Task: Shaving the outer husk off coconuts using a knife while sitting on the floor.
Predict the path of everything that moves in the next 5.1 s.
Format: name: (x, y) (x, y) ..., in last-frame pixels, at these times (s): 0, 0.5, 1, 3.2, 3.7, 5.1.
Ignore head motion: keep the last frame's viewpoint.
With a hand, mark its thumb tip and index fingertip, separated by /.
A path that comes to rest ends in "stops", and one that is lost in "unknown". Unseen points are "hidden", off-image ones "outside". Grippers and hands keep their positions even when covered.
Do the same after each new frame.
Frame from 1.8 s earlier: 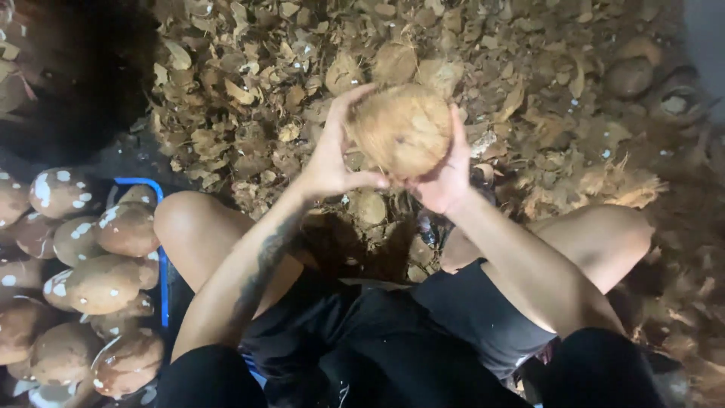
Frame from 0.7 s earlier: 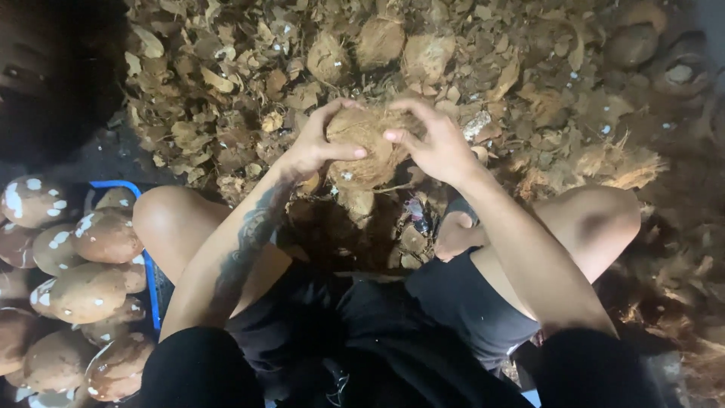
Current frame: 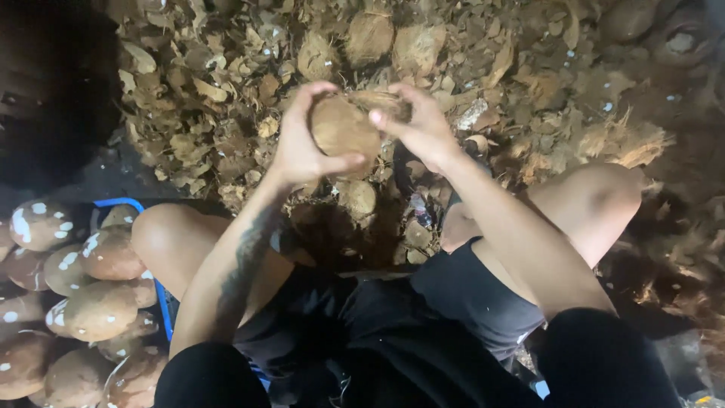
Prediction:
brown coconut: (344, 134) (366, 144) (344, 162) (461, 107) (437, 107) (324, 191)
fibrous coconut husk piece: (379, 103) (384, 87) (384, 104) hidden hidden hidden
left hand: (365, 160)/(339, 89) (377, 172)/(356, 107) (324, 167)/(342, 98) (461, 76)/(467, 80) (423, 75)/(441, 76) (339, 210)/(315, 165)
right hand: (372, 108)/(381, 93) (380, 101)/(385, 95) (376, 113)/(381, 88) (641, 171)/(662, 174) (661, 102)/(666, 90) (317, 192)/(321, 165)

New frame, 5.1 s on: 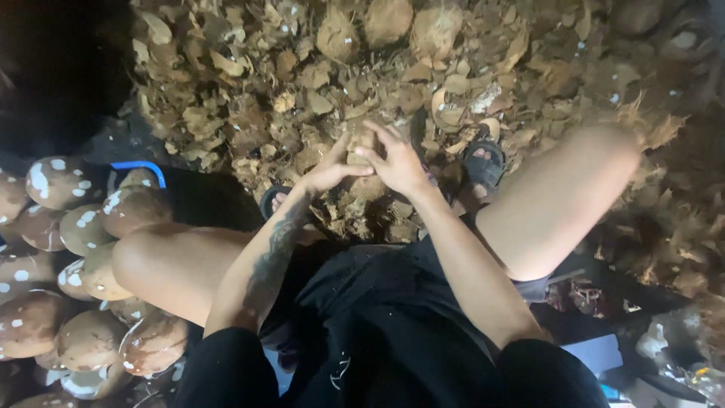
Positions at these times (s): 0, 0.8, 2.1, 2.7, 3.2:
brown coconut: (365, 153) (374, 146) (358, 172) (359, 175) (358, 179)
fibrous coconut husk piece: hidden hidden (308, 137) (309, 149) (317, 155)
left hand: (379, 172)/(352, 128) (360, 132)/(362, 140) (315, 124)/(328, 152) (324, 135)/(331, 153) (296, 143)/(317, 162)
right hand: (360, 152)/(364, 124) (369, 146)/(377, 151) (359, 197)/(360, 153) (359, 151)/(360, 152) (349, 172)/(375, 148)

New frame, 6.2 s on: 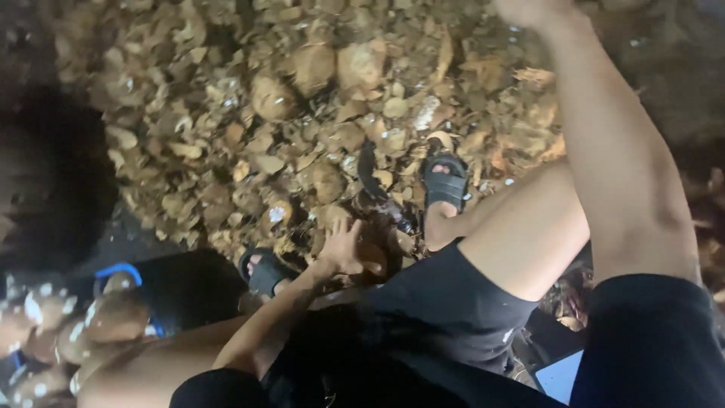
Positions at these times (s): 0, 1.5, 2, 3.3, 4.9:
brown coconut: (353, 241) (257, 214) (281, 209) (283, 219) (281, 222)
large curved knife: (373, 184) (385, 175) (356, 176) (419, 241) (349, 226)
left hand: (366, 274)/(361, 223) (210, 215)/(247, 194) (253, 207)/(262, 193) (254, 216)/(273, 207) (256, 219)/(266, 207)
right hand: (478, 38)/outside (326, 237)/(328, 232) (308, 206)/(318, 215) (308, 277)/(309, 278) (344, 262)/(348, 265)

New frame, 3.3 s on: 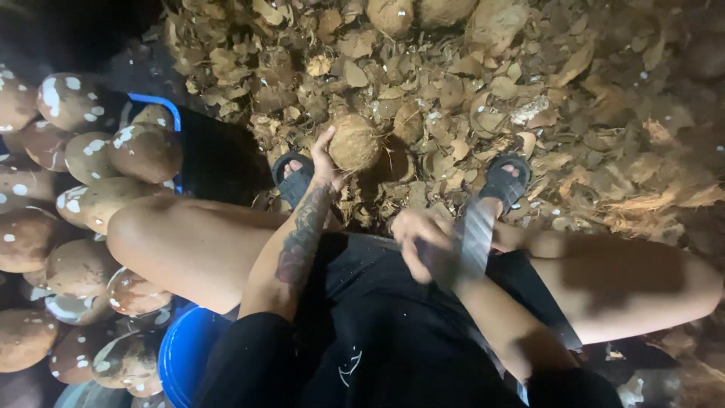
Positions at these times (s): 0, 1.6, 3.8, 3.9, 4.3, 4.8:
large curved knife: (467, 244) (386, 180) (470, 230) (408, 206) (508, 279) (513, 252)
right hand: (397, 236)/(401, 239) (393, 222)/(393, 226) (404, 244)/(446, 242) (403, 223)/(407, 233) (406, 234)/(419, 217) (419, 227)/(425, 233)

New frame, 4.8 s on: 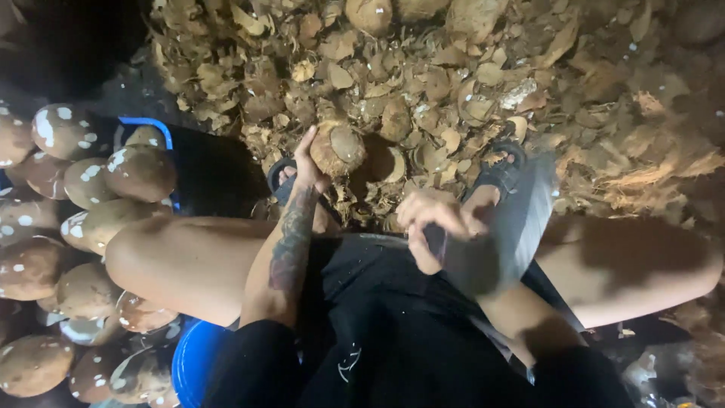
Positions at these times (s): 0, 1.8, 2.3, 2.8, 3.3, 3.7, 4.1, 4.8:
large curved knife: (504, 238) (395, 202) (396, 159) (517, 294) (471, 147) (405, 187) (383, 190) (399, 181)
left hand: (311, 129)/(334, 125) (302, 127)/(324, 119) (326, 130)/(335, 130) (320, 126)/(339, 127) (305, 128)/(329, 128) (291, 115)/(323, 112) (310, 125)/(333, 123) (301, 119)/(324, 116)
right hand: (407, 224)/(413, 230) (398, 217)/(398, 219) (374, 200)/(376, 207) (396, 222)/(405, 214) (412, 229)/(421, 221) (408, 224)/(414, 233) (394, 223)/(399, 221) (405, 221)/(414, 232)

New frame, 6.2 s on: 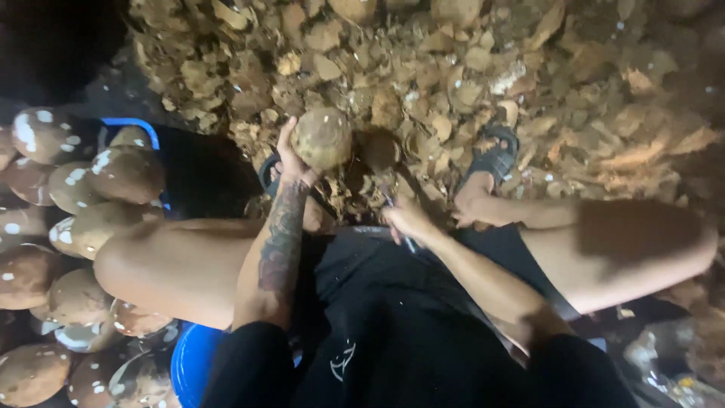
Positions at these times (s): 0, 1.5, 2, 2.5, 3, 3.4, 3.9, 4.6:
brown coconut: (323, 138) (322, 134) (327, 141) (338, 150) (337, 144) (336, 142) (336, 138) (326, 142)
large curved knife: (385, 190) (439, 130) (407, 156) (395, 165) (375, 171) (452, 196) (370, 179) (404, 167)
left hand: (294, 119)/(316, 116) (291, 124)/(308, 112) (305, 119)/(322, 109) (322, 125)/(333, 118) (325, 133)/(330, 124) (317, 130)/(332, 124) (312, 130)/(329, 119) (293, 131)/(325, 109)
right hand: (388, 218)/(390, 221) (387, 232)/(392, 228) (398, 220)/(404, 221) (414, 217)/(419, 208) (391, 207)/(398, 225) (397, 226)/(399, 216) (383, 227)/(389, 226) (401, 218)/(409, 232)

